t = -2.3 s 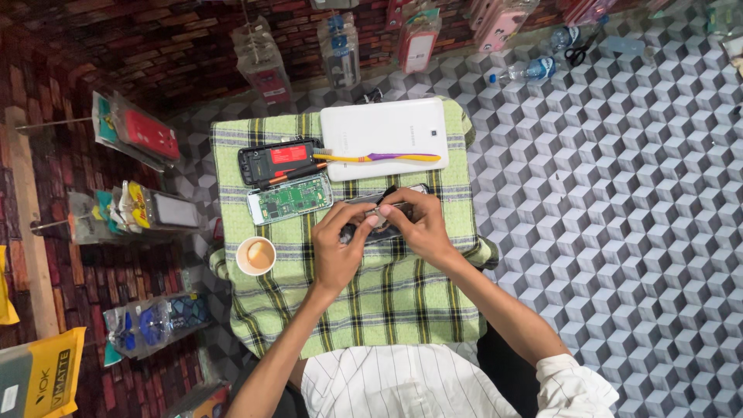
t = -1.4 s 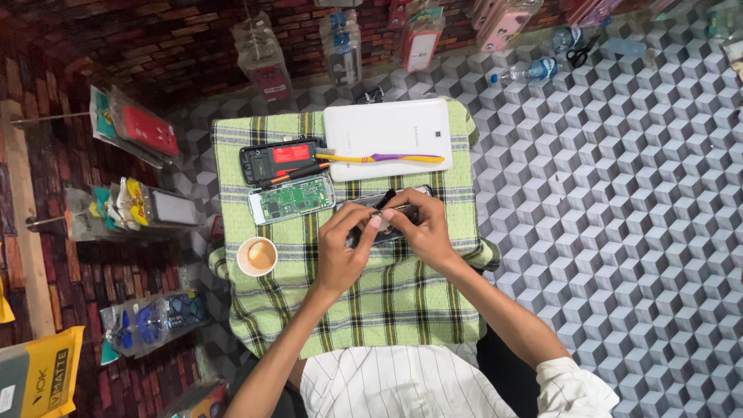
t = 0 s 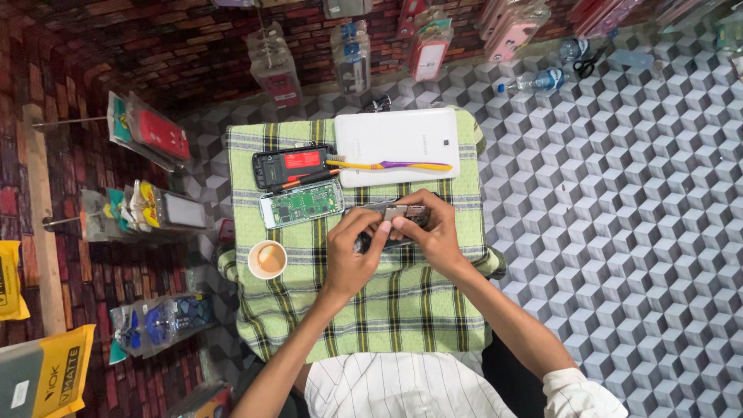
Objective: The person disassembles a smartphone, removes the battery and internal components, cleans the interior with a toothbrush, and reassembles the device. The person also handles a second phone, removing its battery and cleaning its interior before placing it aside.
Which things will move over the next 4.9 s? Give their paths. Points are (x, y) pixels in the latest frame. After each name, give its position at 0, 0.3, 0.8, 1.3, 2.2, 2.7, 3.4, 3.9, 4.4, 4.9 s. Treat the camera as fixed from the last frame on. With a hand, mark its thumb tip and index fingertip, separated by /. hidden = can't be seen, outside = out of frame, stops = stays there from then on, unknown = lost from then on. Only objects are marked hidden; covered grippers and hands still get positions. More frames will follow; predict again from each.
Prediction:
yellow and purple toothbrush: (389, 165) (389, 165) (389, 165) (389, 165) (389, 165) (389, 165) (389, 165) (389, 165) (384, 166) (429, 218)
small shielded logic board: (397, 217) (395, 222) (390, 250) (393, 249) (387, 239) (387, 229) (386, 227) (383, 221) stops
left hand: (386, 224)/(384, 219) (383, 224)/(382, 221) (386, 229)/(383, 229) (382, 227)/(381, 234) (395, 239)/(388, 234) (395, 238)/(389, 236) (395, 232)/(384, 226) (388, 230)/(380, 208) (385, 231)/(385, 214) (384, 228)/(367, 186)
right hand: (396, 220)/(398, 211) (397, 221)/(398, 222) (390, 231)/(401, 241) (392, 222)/(409, 237) (397, 220)/(410, 239) (408, 216)/(410, 235) (404, 211)/(399, 223) (386, 214)/(387, 200) (386, 172)/(385, 159) (442, 237)/(417, 205)

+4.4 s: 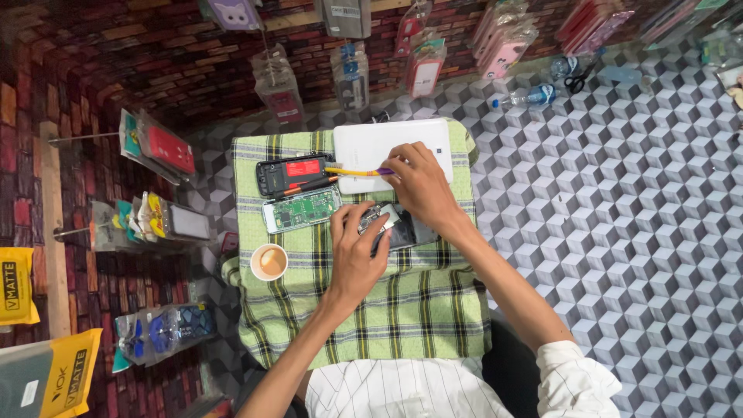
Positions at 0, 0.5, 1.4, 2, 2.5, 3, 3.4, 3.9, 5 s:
yellow and purple toothbrush: (384, 172) (428, 221) (426, 232) (426, 234) (437, 225) (404, 229) (436, 223) (468, 212) (461, 224)
small shielded logic board: (378, 219) (381, 221) (383, 221) (376, 224) (383, 229) (386, 235) (403, 245) (432, 218) (431, 218)
left hand: (386, 235)/(386, 218) (385, 232)/(368, 191) (388, 232)/(369, 190) (390, 229)/(377, 196) (391, 238)/(388, 203) (375, 240)/(384, 205) (382, 247)/(370, 196) (390, 235)/(386, 205) (402, 240)/(391, 205)
right hand: (386, 178)/(385, 166) (441, 241)/(416, 209) (443, 257)/(416, 221) (439, 257)/(414, 225) (421, 241)/(432, 231) (393, 251)/(398, 229) (421, 246)/(431, 242) (445, 224)/(453, 218) (438, 240)/(441, 211)

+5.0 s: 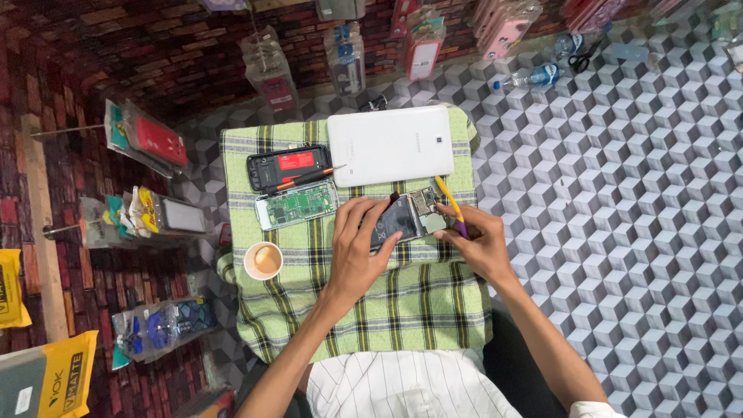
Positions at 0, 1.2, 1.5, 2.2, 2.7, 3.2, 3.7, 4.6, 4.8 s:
yellow and purple toothbrush: (460, 218) (432, 234) (429, 232) (490, 202) (441, 182) (444, 202) (443, 212) (462, 182) (452, 185)
small shielded logic board: (428, 212) (424, 224) (423, 224) (449, 195) (430, 206) (423, 208) (425, 214) stops
right hand: (436, 235)/(439, 205) (423, 240)/(423, 216) (429, 236)/(420, 216) (471, 189)/(467, 181) (427, 190)/(426, 180) (427, 222)/(425, 192) (428, 239)/(422, 198) (438, 201)/(435, 187) (432, 203)/(433, 191)

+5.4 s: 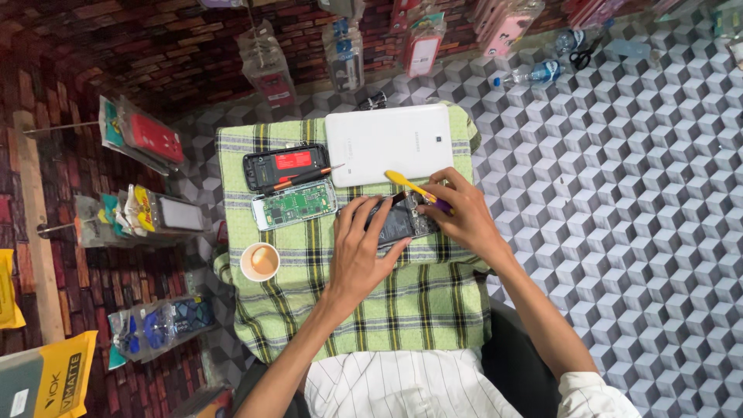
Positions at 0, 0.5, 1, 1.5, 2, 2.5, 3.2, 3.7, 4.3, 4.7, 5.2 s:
yellow and purple toothbrush: (432, 197) (501, 192) (473, 193) (472, 193) (462, 179) (485, 201) (414, 251) (416, 250) stops
dark opened smartphone chassis: (389, 221) (390, 219) (391, 219) (390, 219) (389, 219) (387, 219) (387, 219) (385, 218) (397, 153) (390, 147) (393, 161)
left hand: (407, 243)/(388, 201) (416, 248)/(416, 218) (413, 250)/(410, 230) (413, 247)/(414, 216) (408, 252)/(417, 223) (406, 252)/(423, 220) (390, 260)/(402, 233) (399, 261)/(406, 240) stops
right hand: (418, 211)/(420, 188) (500, 188)/(477, 191) (479, 184)/(449, 191) (460, 180)/(457, 189) (443, 167)/(451, 187) (465, 191)/(465, 187) (407, 265)/(406, 242) (403, 247)/(391, 201) (405, 181)/(426, 153) (396, 175)/(403, 126) (397, 191)/(398, 136)

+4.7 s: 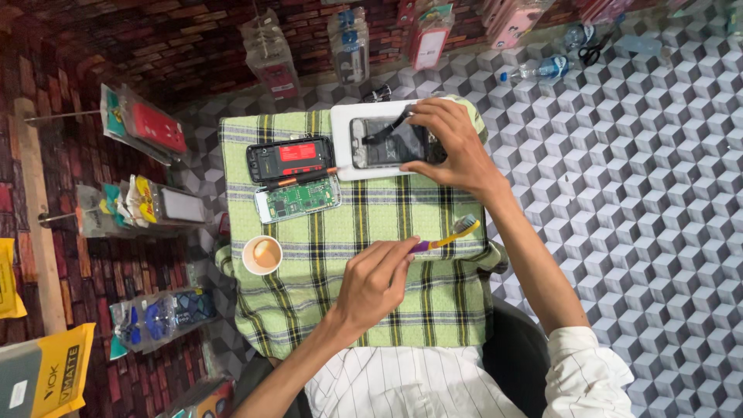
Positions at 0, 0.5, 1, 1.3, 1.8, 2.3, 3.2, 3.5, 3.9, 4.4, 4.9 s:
yellow and purple toothbrush: (423, 246) (420, 241) (420, 240) (420, 240) (423, 243) (439, 273) (444, 278) (446, 279) (445, 279) (432, 270) (392, 261)
dark opened smartphone chassis: (398, 142) (401, 156) (418, 192) stops
white phone with exposed green circuit board: (297, 200) (297, 200) (297, 200) (297, 200) (297, 200) (297, 200) (309, 218) (320, 222) (347, 232) (369, 237) (379, 238)
black and orange screwdrivers: (301, 178) (301, 178) (301, 178) (301, 178) (301, 178) (301, 178) (312, 205) (325, 207) (356, 218) (376, 222) (389, 225)
left hand: (407, 257)/(414, 239) (406, 255)/(411, 235) (405, 254)/(410, 236) (406, 256)/(411, 236) (407, 258)/(414, 239) (421, 283)/(431, 260) (422, 288)/(434, 265) (423, 289)/(435, 266) (423, 289)/(436, 266) (416, 283)/(424, 265) (364, 269)/(379, 249)
right hand: (403, 170)/(411, 121) (404, 187)/(406, 131) (422, 219)/(424, 177) (424, 228)/(423, 185) (425, 223)/(421, 183) (345, 210)/(335, 173) (334, 224)/(334, 203) (345, 224)/(343, 205) (372, 235)/(367, 214) (392, 237)/(389, 218) (400, 235)/(399, 218)

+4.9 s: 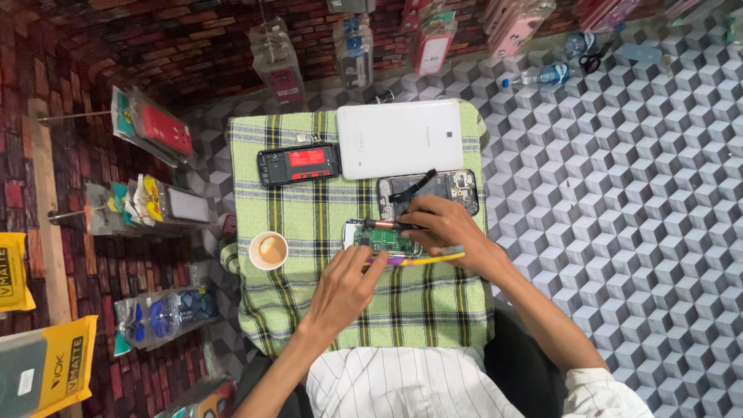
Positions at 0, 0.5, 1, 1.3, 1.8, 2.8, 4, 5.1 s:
yellow and purple toothbrush: (396, 261) (396, 283) stops
small shielded logic board: (462, 192) (462, 192) (462, 192) (462, 192) (462, 194) (461, 199) (455, 245) (476, 227)
dark opened smartphone chassis: (427, 194) (427, 194) (427, 194) (427, 194) (427, 194) (428, 199) (427, 221) (441, 212)
black and orange screwdrivers: (394, 225) (455, 193) (385, 129) (290, 135) stops
left hand: (368, 270)/(383, 249) (382, 265)/(387, 243) (388, 265)/(387, 242) (385, 264)/(387, 241) (387, 266)/(388, 242) (382, 266)/(387, 242) (380, 257)/(388, 242) (385, 254)/(395, 240)
right hand: (405, 235)/(403, 219) (439, 205)/(450, 193) (360, 150)/(362, 138) (298, 141)/(300, 125) (328, 141)/(333, 129) (462, 193)/(472, 176) (439, 258)/(473, 227) (483, 222)/(481, 199)

